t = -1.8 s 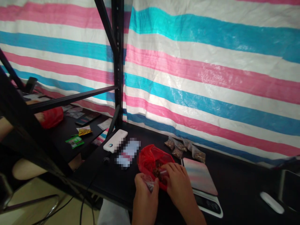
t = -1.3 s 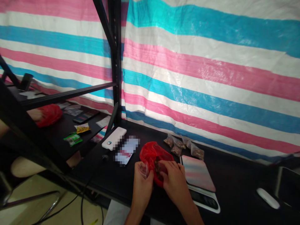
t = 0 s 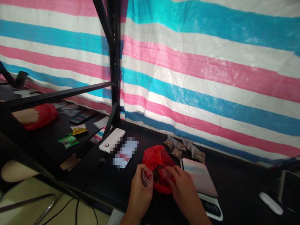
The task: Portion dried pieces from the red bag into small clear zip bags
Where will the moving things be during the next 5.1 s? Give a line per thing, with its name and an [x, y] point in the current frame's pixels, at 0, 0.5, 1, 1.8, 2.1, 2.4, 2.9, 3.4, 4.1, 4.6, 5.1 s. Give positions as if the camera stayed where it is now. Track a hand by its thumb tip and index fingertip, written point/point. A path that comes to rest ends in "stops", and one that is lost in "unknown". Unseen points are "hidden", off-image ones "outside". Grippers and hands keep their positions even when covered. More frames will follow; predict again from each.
red plastic bag: [158, 164] [158, 164] [158, 164] [162, 173] [163, 169] [162, 171] [163, 163] [163, 163] [163, 165] [160, 163] [159, 156]
small clear zip bag: [147, 178] [146, 174] [155, 184] [147, 181] [153, 179] [146, 176] [151, 176] [150, 177] [154, 171] stops
small clear measuring cup: [164, 173] [167, 168] [168, 170] [170, 177] [166, 175] [165, 176] [164, 170] [166, 166] [165, 171] [164, 170] [161, 169]
left hand: [152, 173]/[149, 174] [151, 171]/[147, 169] [159, 182]/[155, 181] [155, 177]/[148, 177] [158, 179]/[154, 176] [156, 173]/[149, 172] [156, 173]/[156, 171] [157, 174]/[155, 170] [157, 174]/[157, 169] [159, 172]/[155, 171] [161, 171]/[159, 170]
right hand: [170, 177]/[163, 168] [171, 172]/[165, 165] [171, 171]/[168, 165] [173, 178]/[165, 173] [171, 178]/[164, 172] [170, 182]/[162, 174] [168, 174]/[163, 165] [171, 170]/[163, 163] [169, 173]/[164, 168] [167, 174]/[162, 166] [166, 172]/[157, 165]

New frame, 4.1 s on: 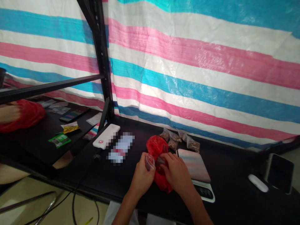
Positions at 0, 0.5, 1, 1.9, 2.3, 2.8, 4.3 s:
red plastic bag: [158, 156] [155, 154] [154, 148] [154, 153] [150, 151] [152, 149] [153, 151]
small clear zip bag: [150, 162] [148, 162] [149, 163] [147, 164] [143, 160] [146, 162] [147, 164]
small clear measuring cup: [161, 161] [160, 160] [156, 160] [160, 159] [158, 157] [159, 154] [162, 158]
right hand: [165, 164]/[160, 159] [163, 164]/[157, 157] [161, 162]/[153, 156] [163, 161]/[159, 155] [161, 161]/[156, 154] [164, 158]/[159, 151] [166, 163]/[158, 155]

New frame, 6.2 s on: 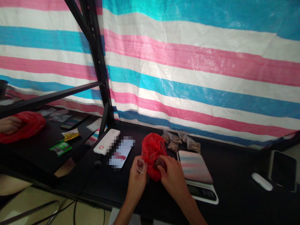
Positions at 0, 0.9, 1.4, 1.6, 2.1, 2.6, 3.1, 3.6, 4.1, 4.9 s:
red plastic bag: [154, 154] [155, 157] [156, 157] [156, 156] [154, 156] [155, 157] [154, 157] [151, 156] [150, 155] [147, 152]
small clear zip bag: [141, 166] [146, 169] [148, 171] [145, 169] [145, 172] [147, 171] [145, 171] [141, 165] [144, 174] [147, 171]
small clear measuring cup: [159, 162] [165, 168] [160, 170] [160, 168] [163, 168] [164, 168] [168, 164] [165, 159] [160, 160] [154, 163]
left hand: [147, 160]/[148, 161] [148, 164]/[148, 159] [154, 169]/[153, 166] [153, 167]/[151, 167] [151, 165]/[149, 164] [152, 163]/[152, 157] [151, 165]/[149, 164] [148, 165]/[147, 161] [147, 164]/[148, 160] [157, 168]/[155, 160]
right hand: [161, 166]/[157, 159] [170, 174]/[162, 163] [165, 176]/[160, 168] [164, 173]/[161, 166] [165, 173]/[161, 165] [166, 173]/[163, 164] [171, 169]/[167, 159] [168, 163]/[163, 153] [162, 165]/[157, 156] [159, 167]/[151, 157]

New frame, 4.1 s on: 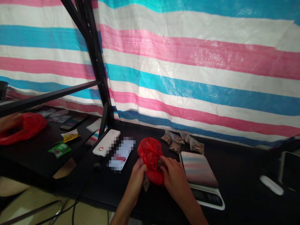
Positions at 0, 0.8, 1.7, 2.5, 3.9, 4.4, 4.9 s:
small clear zip bag: [144, 178] [148, 174] [146, 175] [146, 173] [145, 172] stops
small clear measuring cup: [161, 162] [156, 166] [168, 166] [166, 161] [165, 168] [163, 169] [162, 168]
left hand: [148, 167]/[149, 162] [158, 171]/[157, 162] [154, 173]/[152, 172] [154, 174]/[154, 164] [152, 174]/[151, 168] [151, 173]/[150, 165] [150, 172]/[149, 165]
right hand: [164, 167]/[158, 158] [160, 171]/[153, 160] [172, 171]/[166, 163] [168, 165]/[163, 157] [168, 173]/[162, 163] [165, 174]/[160, 164] [165, 174]/[160, 164]

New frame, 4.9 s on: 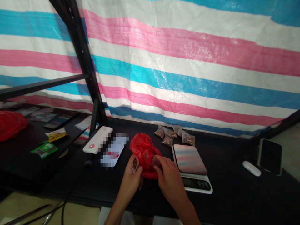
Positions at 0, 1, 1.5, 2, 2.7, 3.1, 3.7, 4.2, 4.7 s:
red plastic bag: [145, 153] [150, 147] stops
small clear zip bag: [135, 166] [140, 170] [135, 178] [144, 156] [198, 159] [192, 161] stops
small clear measuring cup: [155, 161] [147, 160] [157, 163] [157, 145] [222, 160] [220, 160] [219, 160] stops
left hand: [142, 166]/[142, 159] [151, 165]/[149, 163] [137, 167]/[137, 162] [148, 151]/[148, 153] [207, 157]/[203, 149] [194, 154]/[191, 148] [172, 141]/[177, 142] [171, 146]/[176, 147] [186, 148]/[184, 151]
right hand: [158, 167]/[153, 158] [154, 164]/[147, 151] [164, 165]/[154, 156] [160, 148]/[156, 140] [219, 159]/[224, 159] [219, 160]/[220, 159] [217, 160]/[220, 160] stops

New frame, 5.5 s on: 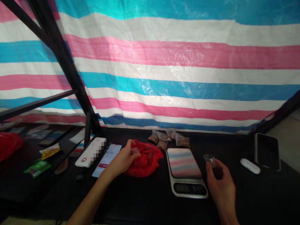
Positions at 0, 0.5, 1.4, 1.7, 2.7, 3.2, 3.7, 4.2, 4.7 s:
small clear zip bag: [135, 152] [140, 152] [141, 150] [140, 151] [142, 149] [144, 148] [180, 153] [185, 161] [182, 164]
left hand: [140, 153]/[137, 146] [143, 156]/[144, 150] [144, 153]/[144, 150] [144, 154]/[143, 151] [148, 152]/[147, 146] [149, 150]/[149, 142] [191, 156]/[183, 147] [188, 152]/[184, 142] [181, 147]/[184, 145]

